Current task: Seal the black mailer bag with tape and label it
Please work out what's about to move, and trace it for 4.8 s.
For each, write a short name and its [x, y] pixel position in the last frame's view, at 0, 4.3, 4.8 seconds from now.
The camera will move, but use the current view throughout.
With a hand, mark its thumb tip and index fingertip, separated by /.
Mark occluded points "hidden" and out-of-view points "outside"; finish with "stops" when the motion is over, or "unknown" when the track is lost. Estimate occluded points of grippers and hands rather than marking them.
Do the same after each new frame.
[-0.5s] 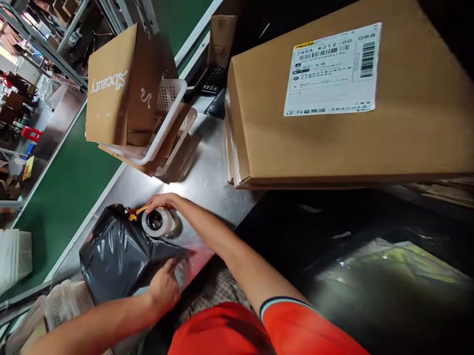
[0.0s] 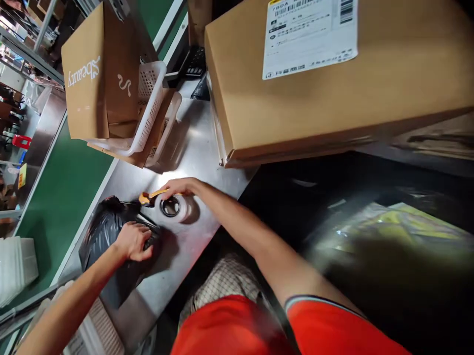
black mailer bag: [117, 251] [145, 261] [137, 252]
left hand: [152, 247]/[148, 241] [110, 235]/[121, 243] [106, 224]/[114, 236]

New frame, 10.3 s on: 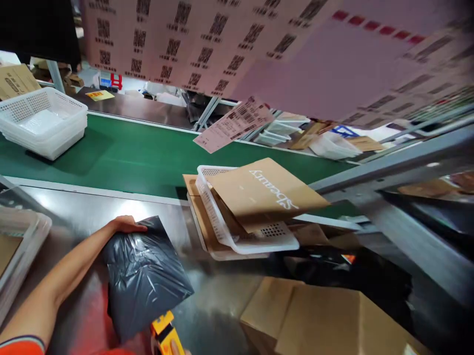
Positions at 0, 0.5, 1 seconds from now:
black mailer bag: [146, 278] [136, 242] [120, 211]
yellow tape dispenser with clear tape roll: hidden [153, 251] [133, 209]
left hand: [147, 230]/[131, 232] [135, 199]/[131, 200] [124, 223]/[121, 196]

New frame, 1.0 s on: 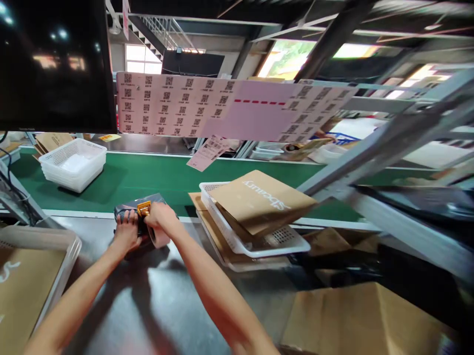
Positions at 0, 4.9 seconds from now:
black mailer bag: [139, 229] [158, 303]
yellow tape dispenser with clear tape roll: [152, 222] [253, 336]
white shipping label: [208, 153] outside
left hand: [144, 239]/[139, 215] [165, 325]/[170, 351]
right hand: [151, 219]/[152, 216] [173, 341]/[163, 336]

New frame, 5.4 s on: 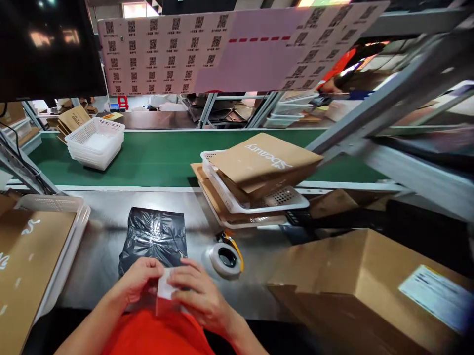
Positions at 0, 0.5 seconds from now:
white shipping label: [169, 291] [180, 276]
left hand: [167, 271]/[159, 273] [118, 262]/[118, 269]
right hand: [178, 300]/[171, 300] [183, 256]/[178, 253]

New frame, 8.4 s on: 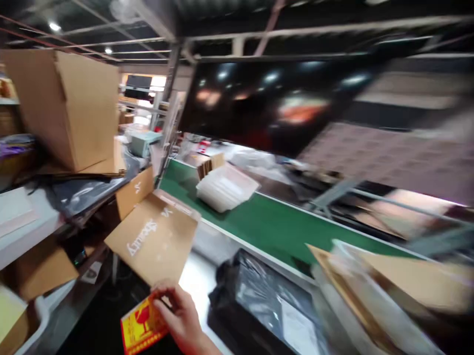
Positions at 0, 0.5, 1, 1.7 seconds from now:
red and yellow fragile sticker: [144, 324] [323, 349] [371, 344] [323, 312]
right hand: [160, 301]/[160, 296] [339, 353]/[352, 351] [394, 348]/[387, 342] [340, 311]/[330, 305]

